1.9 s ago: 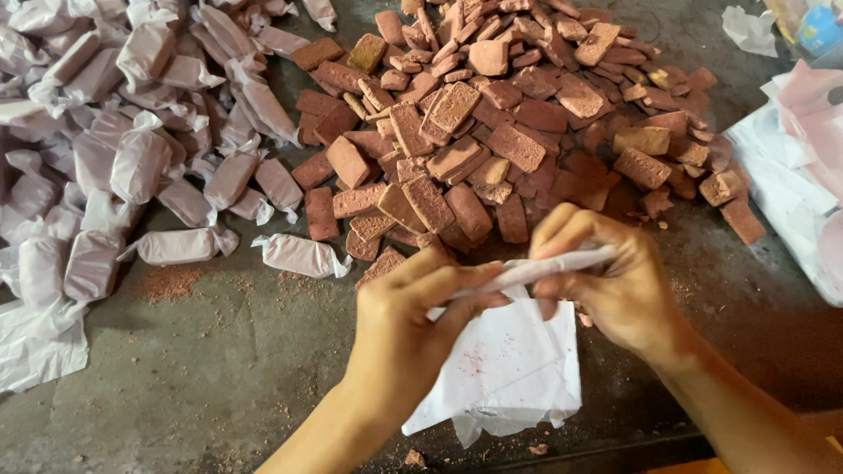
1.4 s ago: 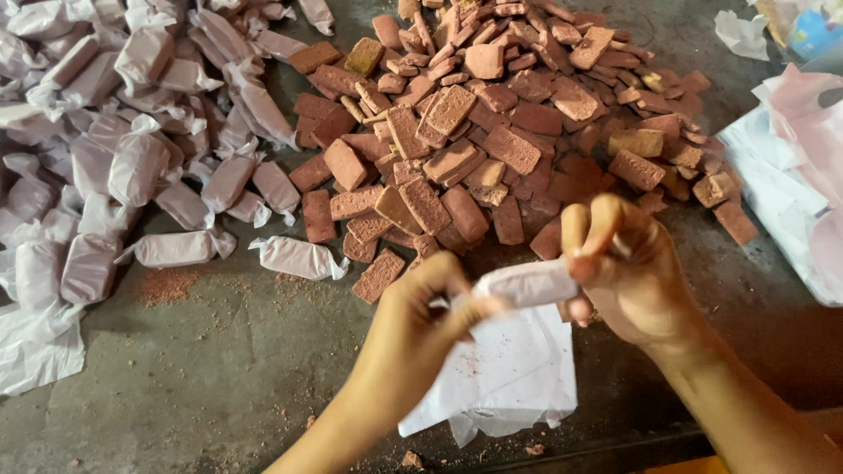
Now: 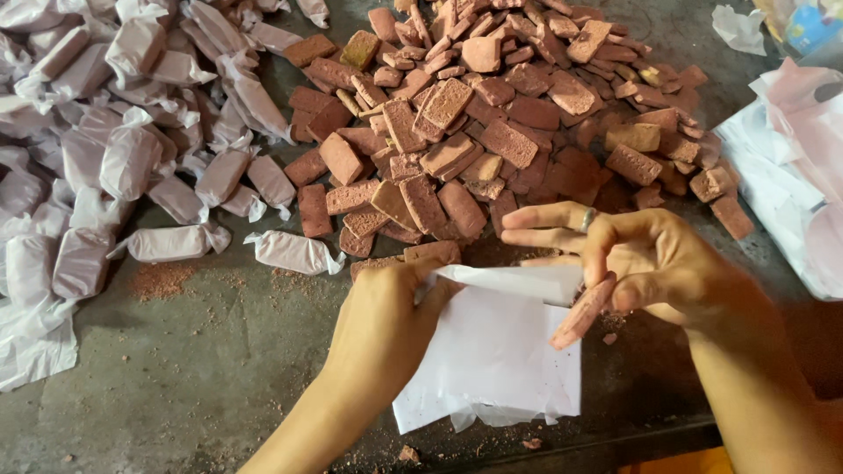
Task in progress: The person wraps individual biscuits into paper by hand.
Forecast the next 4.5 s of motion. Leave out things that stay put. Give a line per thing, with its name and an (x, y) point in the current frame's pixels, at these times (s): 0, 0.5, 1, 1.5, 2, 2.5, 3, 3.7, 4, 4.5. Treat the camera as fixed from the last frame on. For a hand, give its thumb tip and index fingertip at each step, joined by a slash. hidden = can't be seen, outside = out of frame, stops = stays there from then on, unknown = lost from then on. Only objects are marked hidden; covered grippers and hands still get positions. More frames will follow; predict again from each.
reddish-brown biscuit: (584, 311) (509, 267) (508, 260) (504, 261) (504, 269) (524, 259) (474, 262) (490, 269) (510, 277) (514, 275)
translucent wrapping paper: (507, 287) (480, 265) (498, 255) (502, 246) (503, 256) (525, 261) (479, 253) (490, 260) (510, 269) (515, 274)
left hand: (447, 286)/(460, 259) (501, 294)/(480, 259) (494, 277)/(488, 258) (490, 272)/(497, 252) (490, 277)/(475, 235) (506, 298)/(501, 250) (491, 275)/(471, 257) (486, 268)/(474, 271) (502, 298)/(479, 219) (507, 298)/(496, 274)
right hand: (607, 306)/(593, 291) (525, 273)/(524, 249) (532, 280)/(543, 171) (516, 281)/(507, 270) (519, 282)/(503, 254) (547, 269)/(535, 250) (501, 345)/(507, 269) (512, 283)/(522, 182) (534, 288)/(528, 207) (542, 281)/(531, 266)

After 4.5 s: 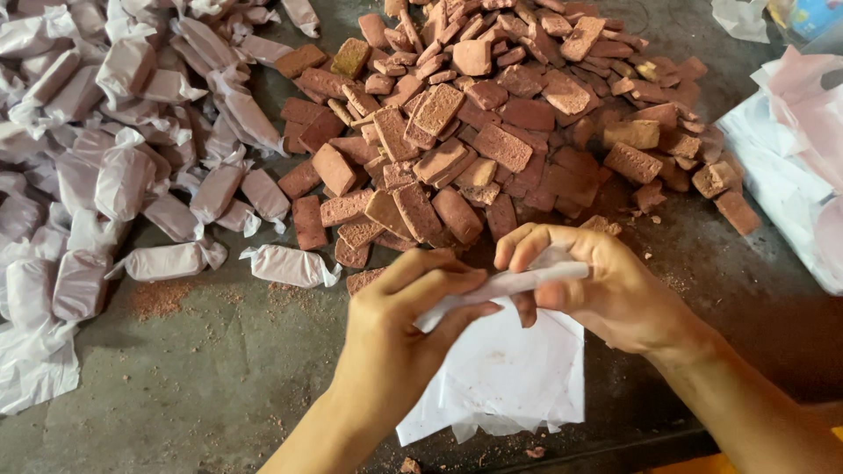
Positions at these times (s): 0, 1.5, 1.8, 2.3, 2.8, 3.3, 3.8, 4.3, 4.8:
brown biscuit: hidden (565, 191) (507, 270) (499, 270) (519, 260) (458, 268) (499, 294) (503, 278) (520, 286)
translucent wrapping paper: (511, 362) (503, 258) (489, 265) (500, 258) (516, 258) (479, 259) (500, 294) (507, 275) (522, 285)
left hand: (495, 309)/(484, 284) (447, 266)/(441, 281) (469, 271)/(452, 262) (473, 272)/(455, 235) (409, 244)/(424, 234) (475, 275)/(445, 289) (506, 308)/(506, 283) (496, 311)/(494, 254) (496, 306)/(472, 325)
right hand: (532, 289)/(522, 274) (585, 218)/(587, 172) (520, 273)/(533, 258) (510, 278)/(497, 260) (535, 265)/(535, 252) (555, 339)/(534, 246) (528, 292)/(531, 286) (537, 254)/(539, 247) (560, 271)/(580, 265)

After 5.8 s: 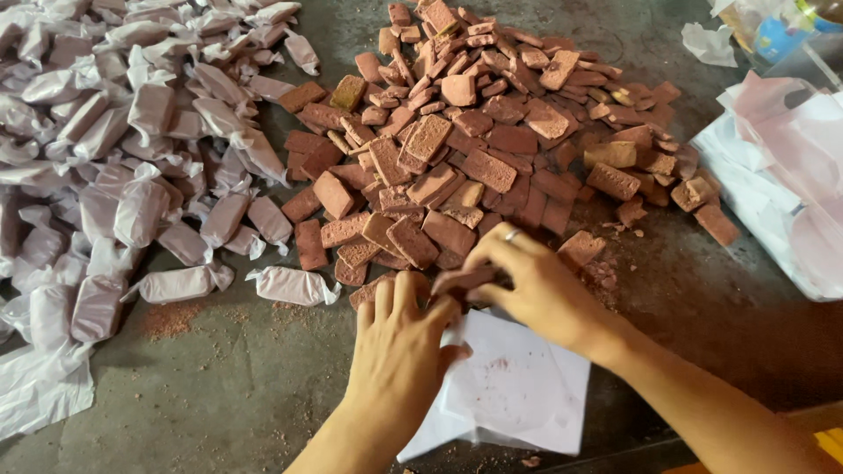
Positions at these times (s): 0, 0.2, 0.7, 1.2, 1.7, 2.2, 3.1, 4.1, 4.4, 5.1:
reddish-brown biscuit: (464, 279) (521, 232) (526, 336) (485, 327) (489, 299) (496, 276) (507, 277) (488, 321) (490, 305) (517, 316)
translucent wrapping paper: (511, 379) (505, 372) (502, 383) (465, 304) (474, 330) (478, 274) (510, 277) (492, 318) (493, 305) (516, 317)
left hand: (469, 357)/(455, 307) (458, 319)/(445, 309) (502, 362)/(483, 314) (484, 310)/(473, 293) (476, 322)/(443, 223) (469, 317)/(443, 229) (409, 310)/(410, 230) (486, 319)/(490, 316) (482, 317)/(482, 311) (506, 355)/(480, 349)
right hand: (471, 286)/(472, 269) (530, 245)/(522, 221) (532, 325)/(532, 322) (503, 332)/(501, 317) (508, 306)/(523, 288) (513, 293)/(519, 203) (528, 284)/(497, 257) (511, 322)/(498, 287) (511, 334)/(503, 304) (516, 287)/(534, 279)

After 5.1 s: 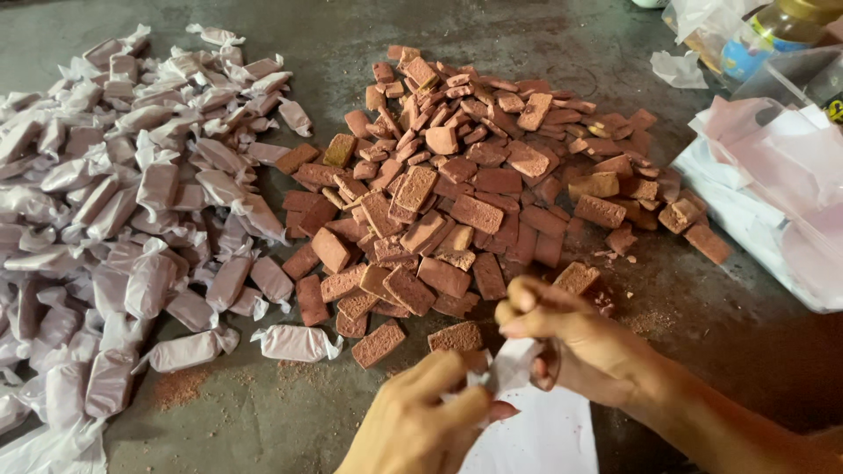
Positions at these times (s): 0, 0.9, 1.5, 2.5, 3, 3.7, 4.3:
brown biscuit: (454, 338) (513, 299) (515, 312) (527, 280) (488, 338) (482, 342) (463, 333)
translucent wrapping paper: (543, 428) (492, 420) (452, 340) (480, 319) (481, 317) (485, 335) (476, 326)
left hand: (504, 404)/(480, 399) (456, 355)/(449, 367) (410, 317)/(394, 343) (420, 327)/(413, 341) (479, 357)/(425, 301) (461, 344)/(424, 308) (456, 342)/(434, 359)
right hand: (511, 329)/(529, 320) (529, 301)/(509, 281) (546, 307)/(545, 294) (558, 284)/(556, 270) (514, 334)/(520, 262) (501, 345)/(484, 319) (523, 369)/(502, 298)

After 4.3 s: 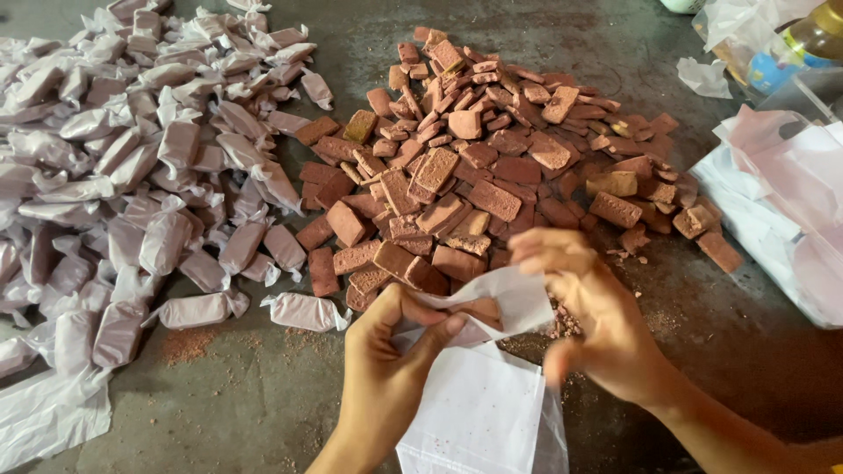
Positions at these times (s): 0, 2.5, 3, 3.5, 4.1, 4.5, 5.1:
brown biscuit: (472, 313) (389, 442) (389, 442) (389, 442) (369, 430) hidden hidden
translucent wrapping paper: (485, 308) (389, 442) (389, 442) (389, 442) (369, 430) hidden hidden
reddish-brown biscuit: hidden (514, 266) (514, 266) (514, 266) (525, 256) (532, 249) (558, 319)
translucent wrapping paper: hidden (481, 424) (481, 424) (481, 424) (481, 424) (481, 424) (500, 313)

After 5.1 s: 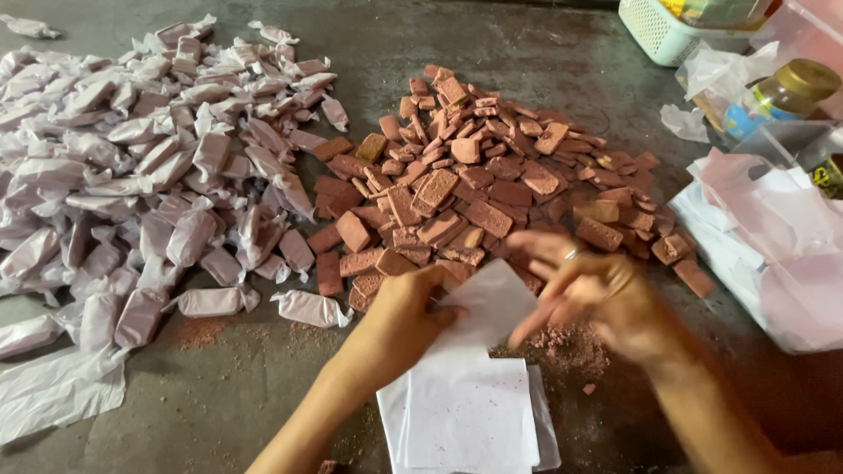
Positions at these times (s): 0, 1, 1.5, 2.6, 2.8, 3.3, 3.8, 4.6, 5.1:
reddish-brown biscuit: (533, 321) (492, 310) (505, 307) (494, 319) (496, 320) (500, 329) hidden hidden hidden
translucent wrapping paper: (481, 309) (484, 300) (502, 298) (498, 308) (499, 310) (502, 319) hidden hidden hidden
brown biscuit: (598, 234) (598, 234) (598, 234) (598, 234) (598, 234) (598, 234) (606, 232) (487, 324) (489, 317)
translucent wrapping paper: hidden hidden hidden (485, 399) (485, 399) (485, 399) (485, 399) (477, 311) (486, 313)
left hand: (454, 317)/(451, 311) (471, 313)/(451, 279) (416, 289)/(424, 258) (489, 336)/(486, 310) (478, 323)/(481, 306) (485, 342)/(462, 356) (471, 410)/(461, 356) (488, 349)/(474, 285) (482, 326)/(457, 252)
right hand: (553, 318)/(557, 310) (506, 312)/(488, 290) (516, 308)/(496, 291) (521, 308)/(524, 305) (508, 325)/(514, 314) (534, 316)/(548, 319) (597, 266)/(604, 224) (494, 338)/(502, 324) (500, 329)/(497, 321)

